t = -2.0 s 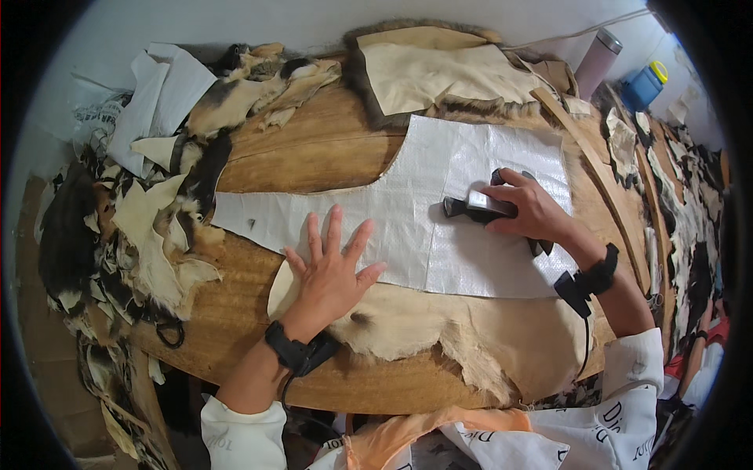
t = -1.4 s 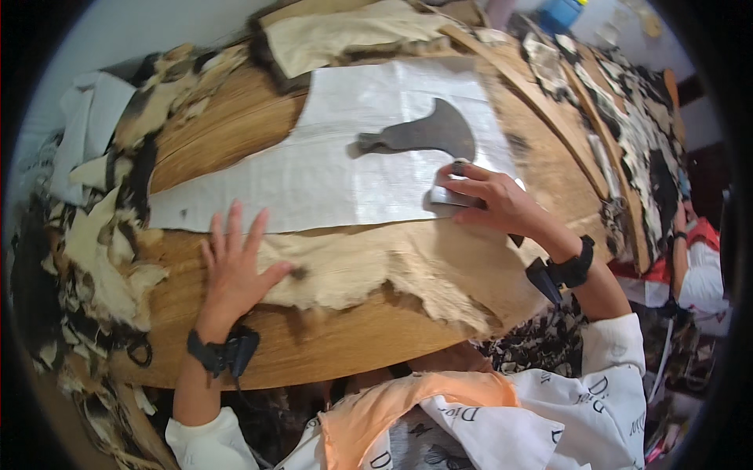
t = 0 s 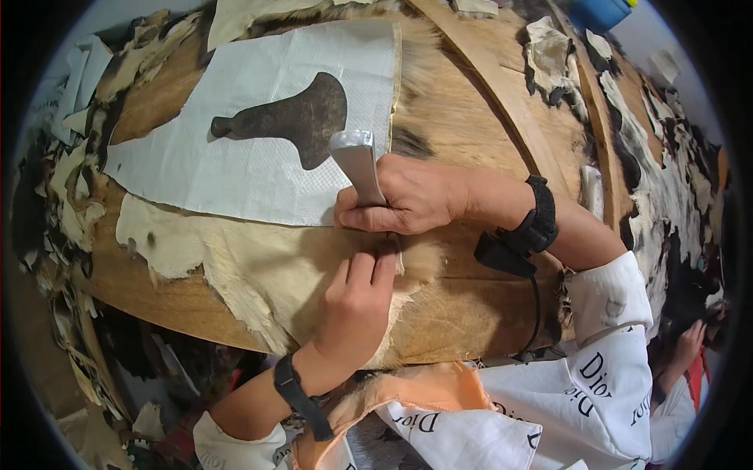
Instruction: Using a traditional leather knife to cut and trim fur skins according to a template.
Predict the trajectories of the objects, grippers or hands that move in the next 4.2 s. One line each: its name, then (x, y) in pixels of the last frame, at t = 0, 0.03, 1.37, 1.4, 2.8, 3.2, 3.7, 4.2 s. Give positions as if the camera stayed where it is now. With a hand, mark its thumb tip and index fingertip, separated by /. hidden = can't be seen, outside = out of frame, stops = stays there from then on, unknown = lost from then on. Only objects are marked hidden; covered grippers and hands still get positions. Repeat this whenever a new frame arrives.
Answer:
silver leather knife: (365, 179) (364, 177) (342, 195) (343, 193) (283, 180) (240, 176) (185, 174) (199, 169)
large gray-brown fur skin: (341, 236) (342, 236) (378, 139) stops
long cream fur strip with dark spots: (259, 268) (260, 268) (238, 262) (237, 264) (240, 244) (229, 241) (204, 248) (228, 253)
left hand: (387, 279)/(389, 252) (385, 278)/(392, 252) (342, 275)/(366, 258) (339, 278)/(362, 262) (273, 262)/(273, 264) (249, 265)/(243, 244) (209, 282)/(199, 261) (201, 240)/(201, 237)
right hand: (351, 226)/(352, 222) (350, 225)/(352, 222) (318, 233)/(303, 224) (317, 230)/(302, 222) (273, 224)/(264, 213) (229, 216)/(228, 209) (182, 207)/(182, 201) (193, 214)/(194, 203)

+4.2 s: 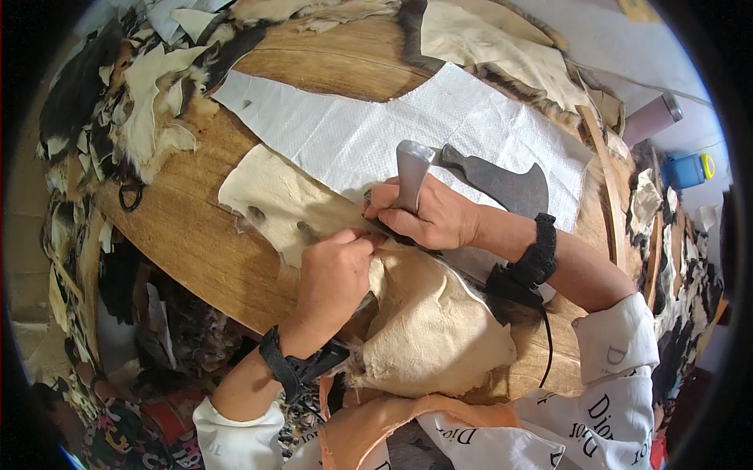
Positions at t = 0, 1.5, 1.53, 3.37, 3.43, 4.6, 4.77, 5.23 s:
silver leather knife: (411, 183) (298, 116) (300, 116) (566, 264) (567, 264) (476, 281) (570, 227) (532, 218)
dark iron leather knife: (500, 183) (500, 183) (500, 183) (496, 187) (481, 182) (380, 160) stops
white template with tan backing: (400, 132) (400, 132) (400, 132) (400, 132) (400, 132) (368, 139) (363, 145) (355, 151)
large gray-brown fur skin: (584, 258) (584, 258) (584, 258) (584, 258) (584, 258) (482, 167) (479, 181) (463, 181)
long cream fur strip with dark spots: (388, 276) (226, 271) (223, 270) (152, 102) stops
left hand: (370, 254)/(370, 251) (140, 243)/(131, 228) (136, 237)/(127, 227) (434, 181)/(443, 165) (415, 180)/(424, 164) (305, 161)/(318, 118) (310, 134)/(318, 109) (318, 125)/(314, 105)
right hand: (384, 227)/(379, 212) (274, 141)/(272, 139) (274, 140)/(272, 139) (548, 246)/(562, 254) (551, 248)/(563, 257) (521, 266)/(528, 260) (547, 231)/(562, 237) (519, 231)/(532, 223)

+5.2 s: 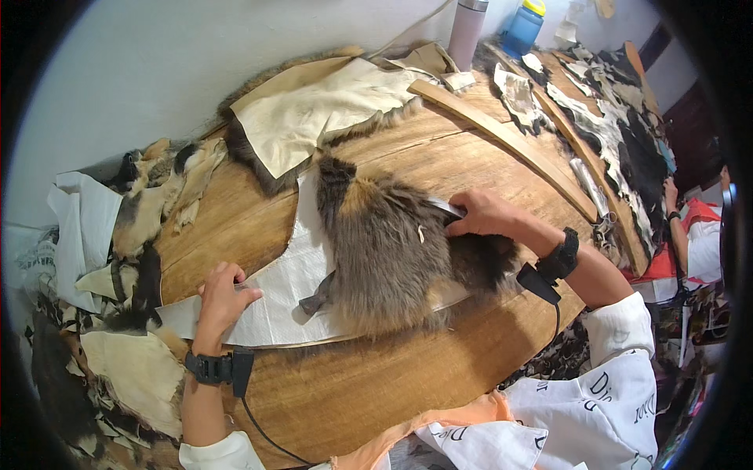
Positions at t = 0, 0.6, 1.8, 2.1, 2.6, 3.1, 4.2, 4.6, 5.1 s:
silver leather knife: (449, 210) hidden (493, 181) (487, 188) (473, 181) (410, 193) (437, 241) (467, 207) (495, 170)
dark iron leather knife: (319, 296) (349, 200) hidden hidden hidden hidden hidden hidden hidden
white template with tan backing: (294, 282) (350, 251) (327, 170) (330, 170) (335, 171) (327, 166) (301, 138) stops
large gray-brown fur skin: (382, 253) (320, 147) (339, 116) (341, 117) (341, 117) (333, 123) (331, 114) (331, 101) (331, 101)
left hand: (256, 295)/(240, 283) (326, 286)/(324, 266) (386, 227)/(377, 188) unknown
right hand: (449, 231)/(453, 212) (333, 95)/(326, 91) (490, 186)/(495, 178) (478, 198)/(478, 181) (462, 192)/(458, 173) (398, 208)/(400, 200) (432, 245)/(406, 234) (470, 213)/(463, 206) (493, 176)/(493, 162)

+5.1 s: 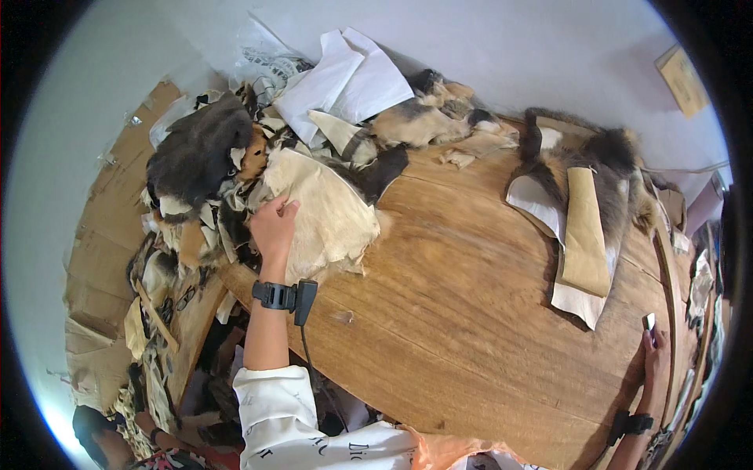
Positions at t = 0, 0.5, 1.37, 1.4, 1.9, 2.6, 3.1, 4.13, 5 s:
silver leather knife: (652, 330) (650, 328) (648, 336) (645, 333) (653, 336) (651, 331) (649, 356) stops
long cream fur strip with dark spots: (320, 214) (444, 207) (525, 186) (522, 184) (515, 177) stops
cream fur scrap with pointed branch: hidden hidden (319, 194) (319, 194) (312, 183) (448, 307) (448, 315) (463, 337) (513, 339)
left hand: (291, 202)/(279, 198) (436, 198)/(435, 190) (449, 172)/(447, 174) (448, 170)/(447, 172) (344, 192)/(326, 174) (405, 266)/(410, 255) (446, 335)/(464, 304) (462, 354)/(474, 300) (511, 323)/(518, 269)
right hand: (647, 334)/(655, 324) (648, 334)/(654, 329) (645, 337)/(651, 339) (642, 336)/(647, 338) (650, 340)/(656, 333) (647, 336)/(655, 324) (613, 320)/(614, 311) (543, 344)/(550, 349) (584, 340)/(589, 343)

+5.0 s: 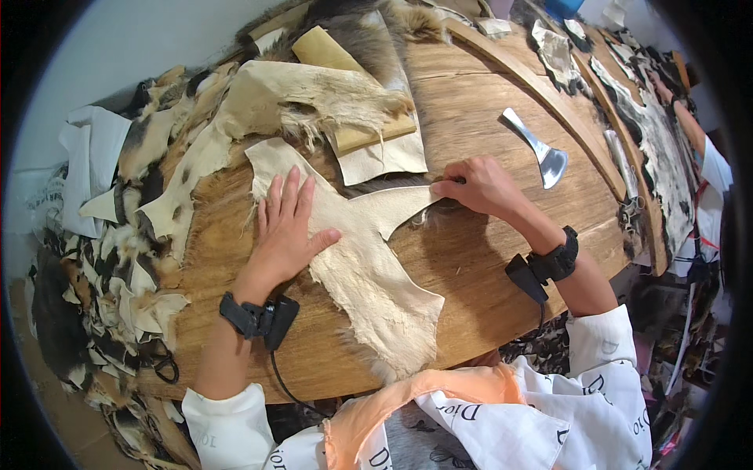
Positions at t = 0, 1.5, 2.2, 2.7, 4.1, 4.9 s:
white template with tan backing: (329, 54) (329, 54) (329, 54) (329, 54) (388, 154) (389, 179)
cream fur scrap with pointed branch: (353, 247) (334, 238) (343, 231) (340, 228) (306, 205) (327, 229)
left hand: (339, 233)/(307, 179) (388, 273)/(376, 217) (348, 250)/(331, 192) (344, 211)/(329, 169) (366, 227)/(368, 220) (377, 279)/(389, 260)
right hand: (438, 186)/(450, 184) (415, 187)/(405, 170) (422, 179)/(424, 171) (434, 173)/(431, 168) (430, 177)/(430, 172) (452, 156)/(448, 144)

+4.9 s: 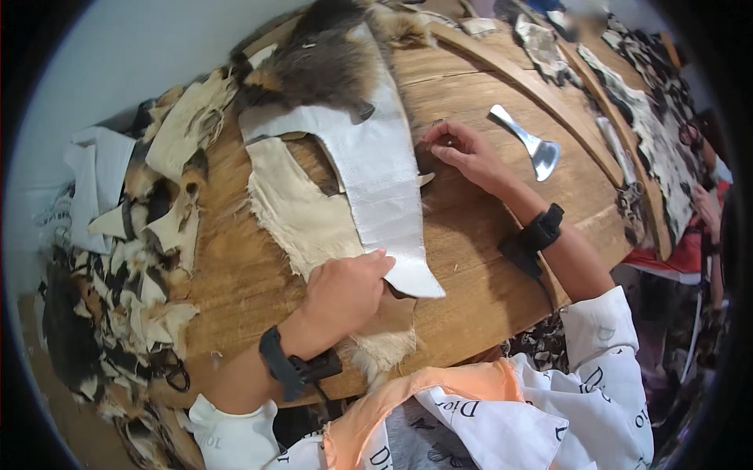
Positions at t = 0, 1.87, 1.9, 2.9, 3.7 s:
white template with tan backing: (379, 182) (341, 101) stops
needle with pale thread: hidden (612, 147) (597, 144) (561, 70) (399, 188)
left hand: (374, 279)/(383, 261) (343, 158)/(342, 127) (356, 160)/(355, 126) (164, 204)/(170, 209) (377, 201)/(378, 173)
right hand: (439, 155)/(434, 144) (612, 157)/(609, 151) (598, 156)/(596, 147) (565, 61)/(559, 58) (409, 196)/(407, 191)

